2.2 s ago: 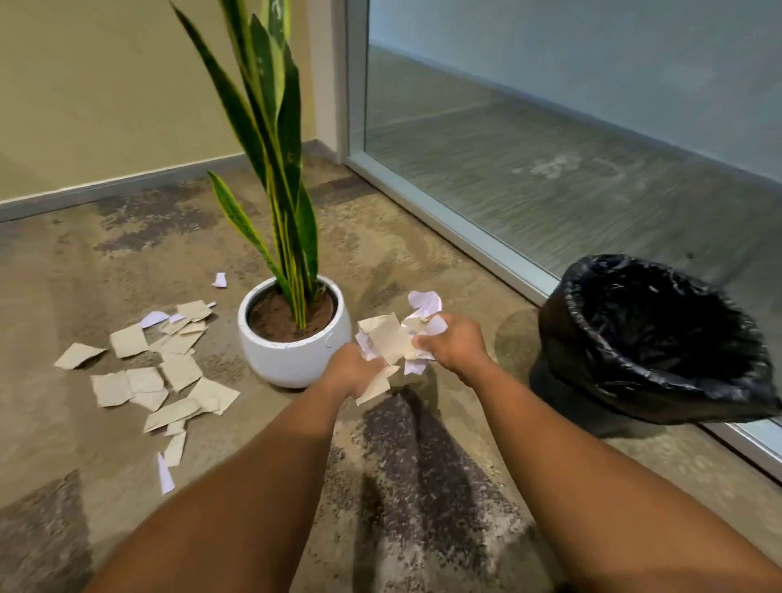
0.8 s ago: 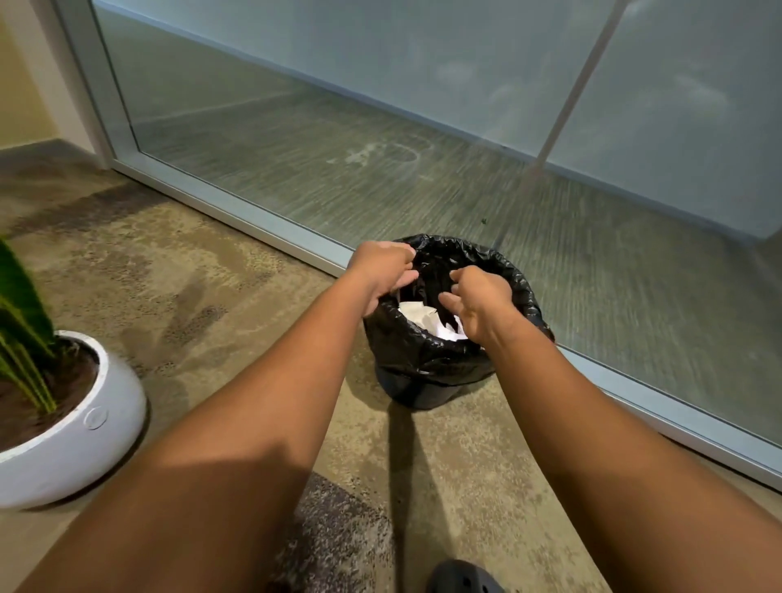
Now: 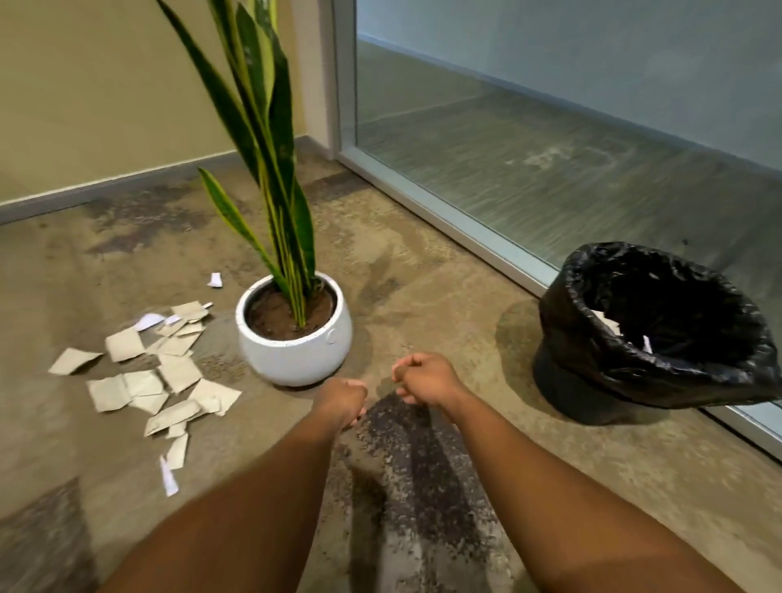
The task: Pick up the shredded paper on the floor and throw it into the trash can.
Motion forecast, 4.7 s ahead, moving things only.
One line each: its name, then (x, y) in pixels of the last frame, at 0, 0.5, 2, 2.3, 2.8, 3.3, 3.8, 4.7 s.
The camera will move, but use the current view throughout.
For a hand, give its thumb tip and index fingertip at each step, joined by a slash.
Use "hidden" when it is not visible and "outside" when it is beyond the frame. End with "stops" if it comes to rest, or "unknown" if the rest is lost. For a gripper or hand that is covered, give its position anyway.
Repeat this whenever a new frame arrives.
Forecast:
bunch of beige and white paper scraps: (189, 416) (189, 416) (208, 436) (209, 448) (212, 459) (220, 452) (203, 457) (316, 400)
left hand: (360, 398)/(370, 403) (226, 427)/(223, 423) (173, 446)/(169, 448) (212, 484)/(185, 437) (216, 503)/(196, 461) (187, 479)/(195, 479) (179, 484)/(182, 484) (288, 436)/(293, 441)
right hand: (398, 376)/(393, 376) (246, 434)/(246, 440) (219, 439)/(219, 424) (224, 475)/(215, 455) (222, 479)/(224, 462) (232, 476)/(230, 441) (210, 467)/(218, 445) (340, 409)/(341, 408)

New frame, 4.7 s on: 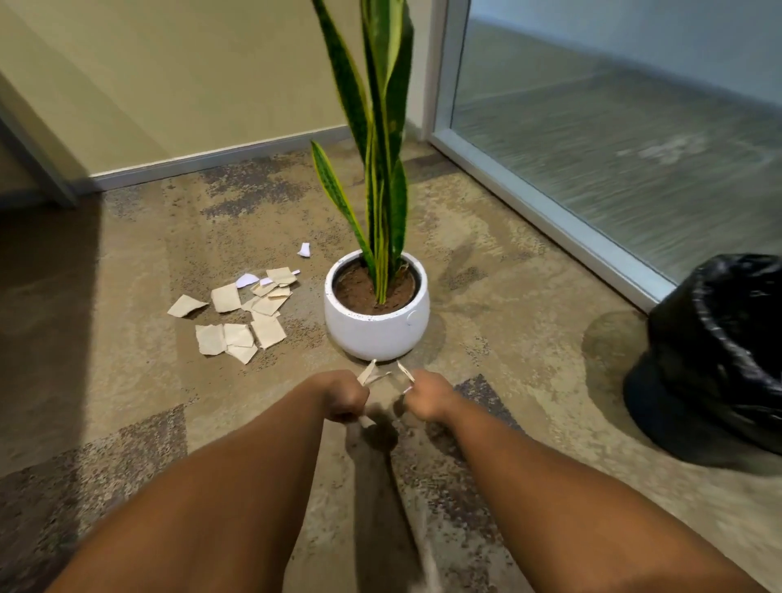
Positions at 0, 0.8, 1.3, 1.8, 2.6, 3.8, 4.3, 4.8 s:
bunch of beige and white paper scraps: (384, 378) (723, 229) (757, 353) (757, 353) hidden hidden hidden hidden
bunch of beige paper scraps: (230, 328) (230, 328) (230, 328) (230, 328) (230, 328) (212, 328) (222, 318) (223, 336)
left hand: (356, 408)/(359, 413) (699, 271)/(705, 276) outside (583, 274)/(591, 269) (244, 263)/(246, 268) (200, 307)/(153, 313) (230, 302)/(193, 295) (225, 310)/(220, 320)
right hand: (408, 391)/(408, 390) (748, 243)/(735, 250) outside (623, 248)/(624, 238) (264, 265)/(263, 268) (218, 356)/(246, 320) (236, 343)/(239, 319) (239, 333)/(226, 319)

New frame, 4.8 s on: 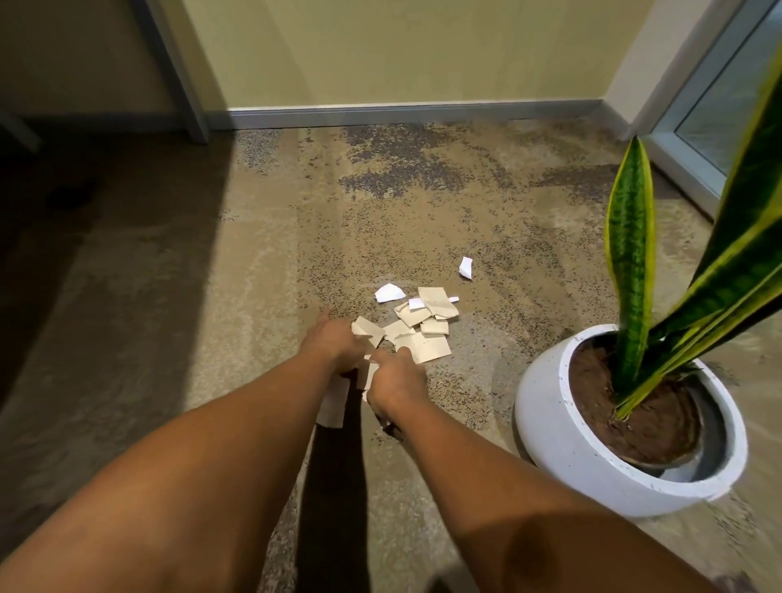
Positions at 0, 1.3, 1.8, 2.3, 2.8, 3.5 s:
bunch of beige paper scraps: (357, 367) (372, 436) (380, 452) (377, 455) (383, 448) (404, 427)
left hand: (366, 333)/(353, 338) (342, 461)/(337, 439) (348, 484)/(352, 449) (376, 469)/(365, 430) (337, 516)/(377, 399) (400, 458)/(383, 443)
right hand: (383, 376)/(365, 347) (410, 417)/(411, 408) (379, 409)/(421, 390) (393, 363)/(452, 342) (380, 400)/(424, 334) (400, 410)/(423, 401)

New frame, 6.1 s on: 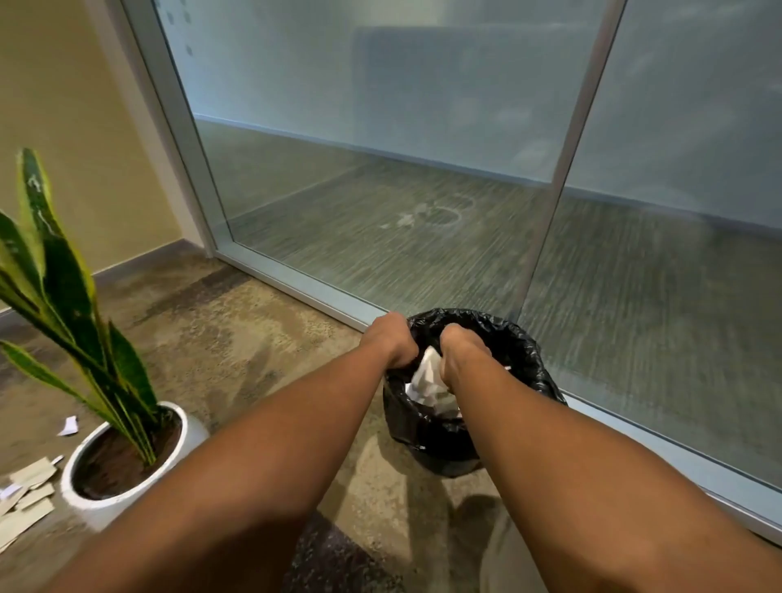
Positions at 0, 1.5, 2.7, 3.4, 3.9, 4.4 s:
bunch of beige paper scraps: (430, 379) (381, 408) hidden hidden hidden hidden
bunch of beige and white paper scraps: (24, 495) (24, 495) (16, 501) (32, 516) (38, 521) (45, 519)
left hand: (405, 346)/(405, 342) outside (8, 519)/outside (12, 528)/outside (15, 545)/(1, 483) (18, 542)/(24, 531)
right hand: (442, 330)/(451, 349) outside outside/(28, 466) outside/(19, 454) (34, 516)/(32, 484) (53, 495)/(61, 493)

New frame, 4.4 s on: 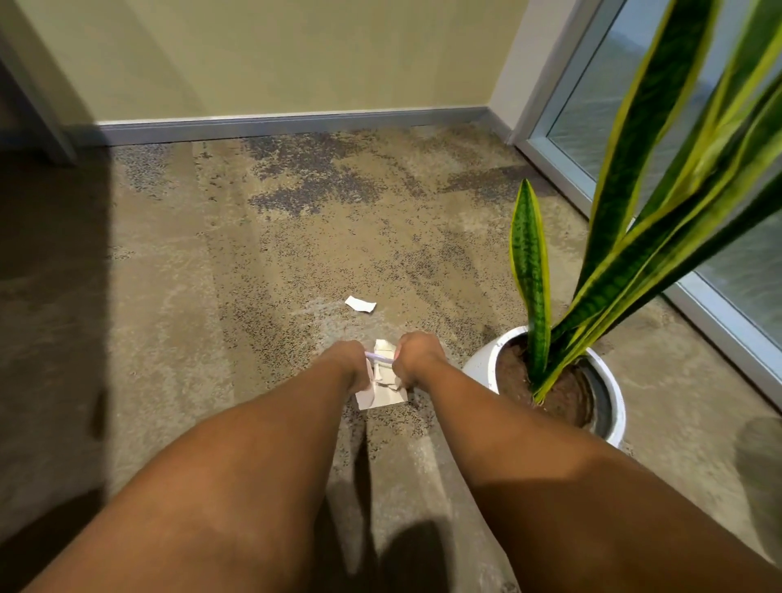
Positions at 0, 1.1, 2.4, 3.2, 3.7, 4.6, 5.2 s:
bunch of beige and white paper scraps: (381, 377) (491, 410) outside outside outside hidden hidden
small bunch of white and beige paper scraps: hidden (438, 395) (438, 395) (438, 395) (438, 395) (438, 395) (373, 354)
left hand: (359, 387)/(355, 374) (447, 392)/(432, 401) outside outside outside (411, 342)/(424, 340) (379, 326)/(372, 302)
right hand: (402, 361)/(401, 360) (544, 385)/(526, 386) outside outside outside (467, 369)/(460, 365) (376, 408)/(383, 332)

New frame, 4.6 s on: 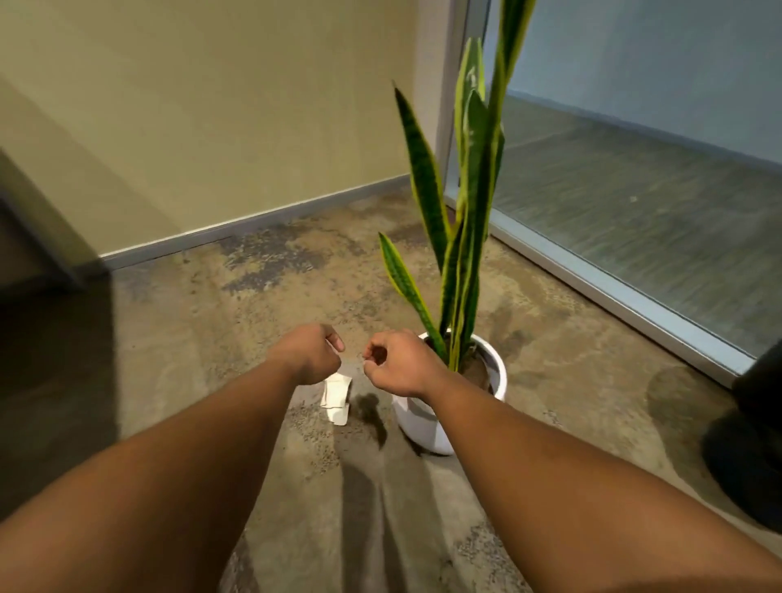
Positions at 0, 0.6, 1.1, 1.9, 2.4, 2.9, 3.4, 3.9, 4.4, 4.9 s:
small bunch of white and beige paper scraps: (336, 397) (325, 380) (329, 378) (335, 376) (338, 404) (340, 419) (357, 385) (492, 358) (720, 328) outside
left hand: (332, 356)/(342, 353) (328, 358)/(322, 341) (330, 359)/(326, 334) (330, 378)/(327, 386) (331, 407)/(332, 400) (333, 424)/(326, 421) (353, 390)/(351, 391) (464, 376)/(464, 374) (674, 351)/(659, 354) outside
right hand: (369, 365)/(366, 364) (333, 422)/(334, 362) (339, 412)/(344, 378) (342, 392)/(337, 386) (341, 409)/(359, 392) (340, 427)/(353, 405) (368, 389)/(372, 368) (512, 353)/(508, 332) (728, 317)/(718, 297) outside

